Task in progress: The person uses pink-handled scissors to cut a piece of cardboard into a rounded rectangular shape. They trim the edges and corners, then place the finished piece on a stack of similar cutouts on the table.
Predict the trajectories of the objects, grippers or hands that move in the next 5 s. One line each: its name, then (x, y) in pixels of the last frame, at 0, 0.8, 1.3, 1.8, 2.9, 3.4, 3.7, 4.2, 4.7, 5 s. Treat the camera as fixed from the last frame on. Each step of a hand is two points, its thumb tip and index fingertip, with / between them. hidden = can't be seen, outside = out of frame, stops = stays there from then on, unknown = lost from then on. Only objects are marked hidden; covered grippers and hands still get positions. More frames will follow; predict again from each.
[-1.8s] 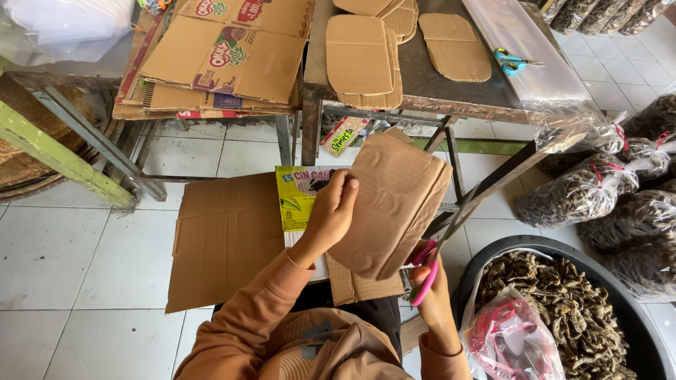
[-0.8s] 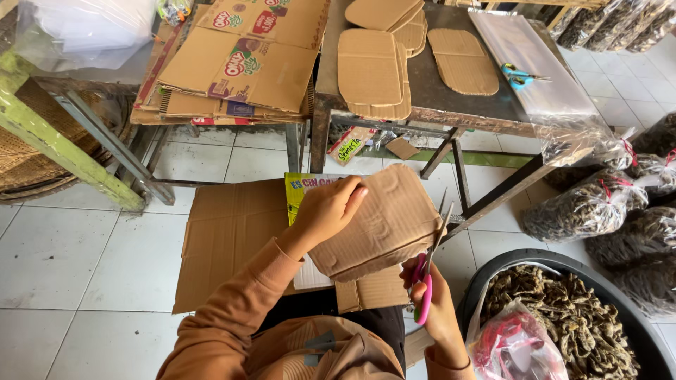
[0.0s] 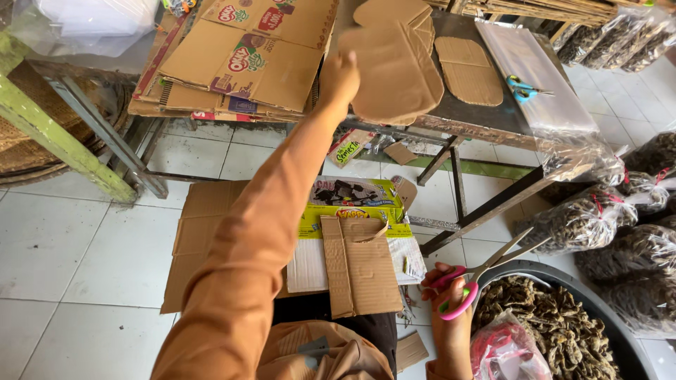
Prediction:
pink-handled scissors: (477, 271) (385, 249) (424, 246) (462, 272) (457, 258) (409, 262) (407, 262) (413, 261) (409, 263) (408, 266)
rounded brown cardboard piece: (391, 72) (386, 56) stops
brown cardboard panel with a crease: (360, 266) (355, 267) (347, 233) (434, 223) (391, 200) (341, 190) (349, 197) (349, 188) (354, 165) (363, 163)
left hand: (354, 49)/(354, 66) (341, 252)/(337, 215) (324, 195)/(323, 193) (354, 271)/(360, 240) (289, 265)/(332, 214) (352, 243)/(350, 251) (359, 252)/(347, 269) (356, 251)/(350, 257) (338, 235)/(346, 209) (335, 235)/(345, 212)
right hand: (461, 281)/(439, 267) (371, 257)/(361, 251) (396, 260)/(394, 253) (424, 265)/(432, 257) (419, 259)/(424, 255) (398, 278)/(385, 269) (398, 280)/(388, 273) (403, 291)/(385, 277) (401, 296)/(387, 288) (407, 309)/(387, 288)

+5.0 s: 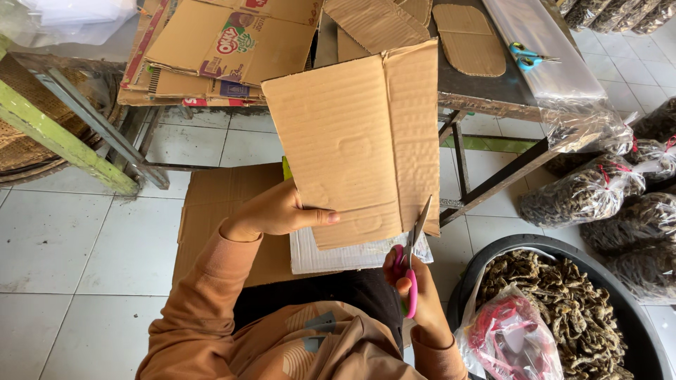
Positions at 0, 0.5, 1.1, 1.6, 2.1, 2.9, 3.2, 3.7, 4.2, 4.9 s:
pink-handled scissors: (410, 248) (401, 249) (396, 247) (398, 250) (403, 259) (409, 261) (412, 255) (414, 256) (417, 246) (440, 244)
brown cardboard panel with a crease: (359, 146) (363, 148) (366, 161) (374, 177) (378, 197) (377, 223) (379, 223) (374, 233) (360, 236) (352, 207)
left hand: (335, 220)/(345, 196) (327, 160)/(307, 139) (328, 167)/(306, 143) (339, 177)/(318, 149) (343, 197)/(324, 168) (348, 221)/(330, 192) (349, 224)/(331, 195) (349, 235)/(334, 203) (338, 232)/(331, 199) (341, 195)/(346, 163)
right hand: (409, 289)/(389, 271) (395, 271)/(384, 268) (390, 276)/(375, 274) (391, 275)/(374, 277) (394, 272)/(384, 285) (403, 265)/(389, 266) (405, 264)/(394, 272) (409, 264)/(398, 269) (409, 269)/(395, 265) (424, 256)/(415, 265)

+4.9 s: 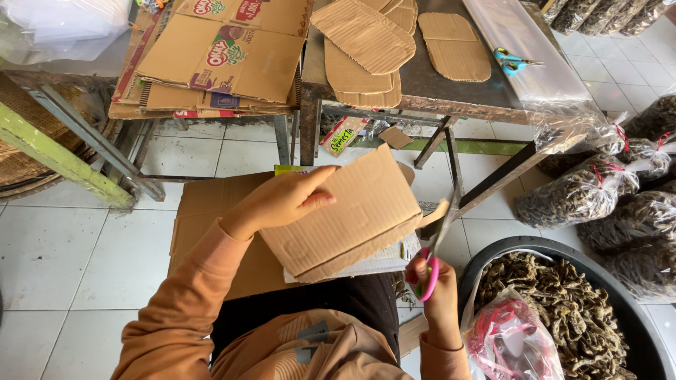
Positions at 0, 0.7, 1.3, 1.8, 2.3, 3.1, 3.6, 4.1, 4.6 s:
pink-handled scissors: (434, 248) (439, 244) (407, 251) (408, 251) (409, 252) (421, 250) stops
brown cardboard panel with a crease: (343, 214) (358, 214) (338, 204) (337, 200) (337, 181) (365, 203) (368, 213) (371, 228) (376, 228)
left hand: (332, 203)/(336, 171) (382, 266)/(383, 240) (349, 243)/(346, 255) (346, 243)/(350, 241) (336, 232)/(341, 218) (334, 201)/(334, 205) (334, 199)/(327, 196) (339, 209)/(333, 206) (345, 209)/(340, 209)
right hand: (419, 260)/(411, 269) (403, 246)/(412, 246) (401, 282)/(388, 271) (399, 281)/(389, 274) (407, 285)/(389, 275) (412, 276)/(396, 255) (411, 276)/(395, 256) (411, 268)/(399, 260) (413, 276)/(400, 269)

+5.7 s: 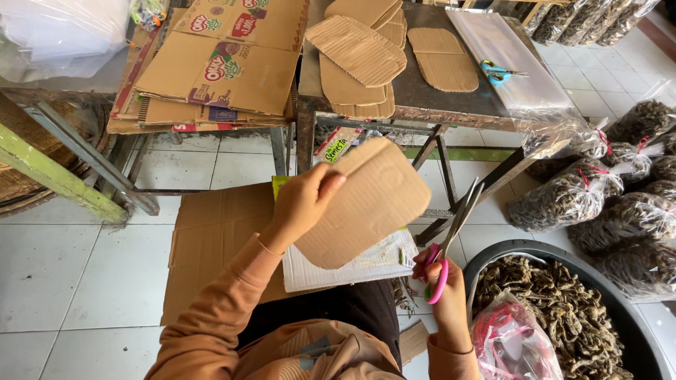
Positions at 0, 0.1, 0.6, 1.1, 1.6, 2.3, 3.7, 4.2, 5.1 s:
pink-handled scissors: (444, 246) (444, 246) (420, 246) (412, 256) (442, 244) (422, 242) (425, 242) (432, 249) (429, 223)
brown cardboard panel with a crease: (361, 203) (360, 195) (355, 205) (333, 212) (331, 223) (327, 211) (301, 57) (354, 57) (348, 63)
flattened cardboard box with yellow print: (285, 248) (285, 248) (285, 248) (285, 248) (285, 248) (285, 248) (285, 248) (285, 248) (260, 233)
left hand: (344, 181)/(335, 179) (337, 172)/(328, 172) (335, 186)/(326, 178) (316, 191)/(309, 180) (325, 203)/(317, 191) (358, 256)/(358, 249) (284, 80)/(258, 66) (347, 70)/(312, 44) (253, 223)/(243, 203)
right hand: (435, 266)/(418, 262) (438, 266)/(415, 257) (404, 270)/(400, 257) (398, 281)/(400, 271) (413, 268)/(415, 249) (386, 252)/(394, 251) (407, 256)/(396, 251) (417, 256)/(406, 253) (424, 211)/(416, 213)

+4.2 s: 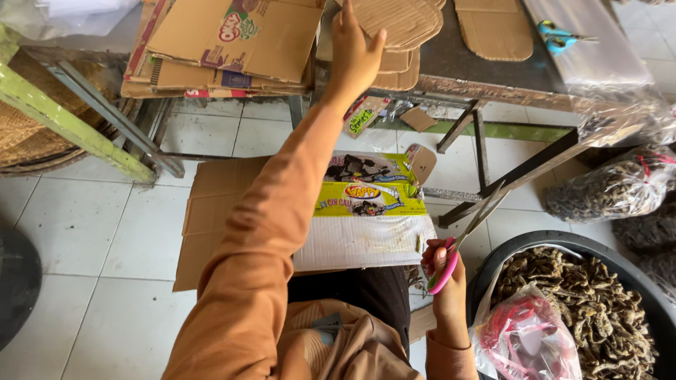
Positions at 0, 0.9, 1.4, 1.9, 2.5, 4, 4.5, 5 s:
pink-handled scissors: (458, 242) (458, 210) (447, 221) (459, 211) (497, 294) (449, 319) (444, 326) (409, 289)
brown cardboard panel with a crease: (391, 15) (404, 37) stops
flattened cardboard box with yellow print: (315, 215) (281, 217) (296, 209) (285, 225) (337, 226) (301, 226) (299, 225) (277, 230)
left hand: (381, 31)/outside (270, 198)/(260, 177) (284, 191)/(281, 161) (343, 204)/(351, 166) (406, 264)/(409, 228) (356, 234)/(352, 205) (357, 233)/(353, 204) (353, 232)/(347, 204)
right hand: (441, 249)/(429, 243) (454, 196)/(444, 197) (442, 211)/(428, 212) (453, 201)/(441, 205) (507, 276)/(474, 268) (436, 314)/(456, 318) (441, 307)/(432, 319) (428, 288)/(404, 318)

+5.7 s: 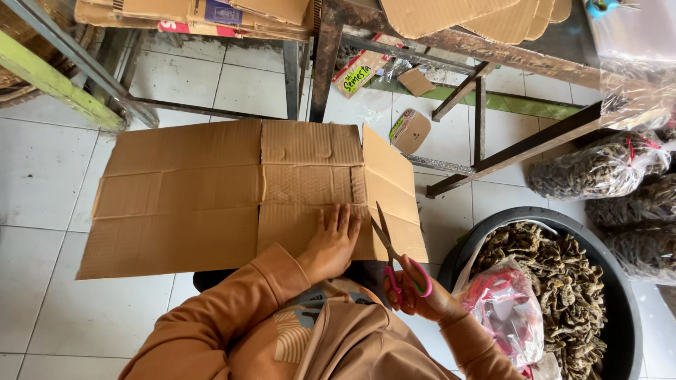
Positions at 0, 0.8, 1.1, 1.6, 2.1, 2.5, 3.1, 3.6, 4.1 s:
pink-handled scissors: (394, 256) (400, 262) (397, 261) (382, 248) (367, 256) (369, 256) (355, 248) (334, 231) (313, 212)
flattened cardboard box with yellow print: (275, 195) (301, 192) (305, 197) (298, 195) (280, 195) (279, 203) (270, 202) (282, 196) (286, 187)
left hand: (348, 256)/(355, 215) (354, 259)/(368, 229) (355, 271)/(369, 234) (329, 284)/(347, 240) (315, 277)/(331, 236) (312, 287)/(332, 245) (297, 283)/(315, 241) (282, 266)/(299, 233) (266, 257)/(287, 227)
right hand: (411, 253)/(390, 290) (393, 257)/(384, 270) (398, 262)/(381, 275) (403, 264)/(345, 269) (366, 252)/(352, 264) (359, 246)/(345, 256) (345, 229)/(327, 241) (329, 213)/(308, 233) (306, 200)/(303, 228)

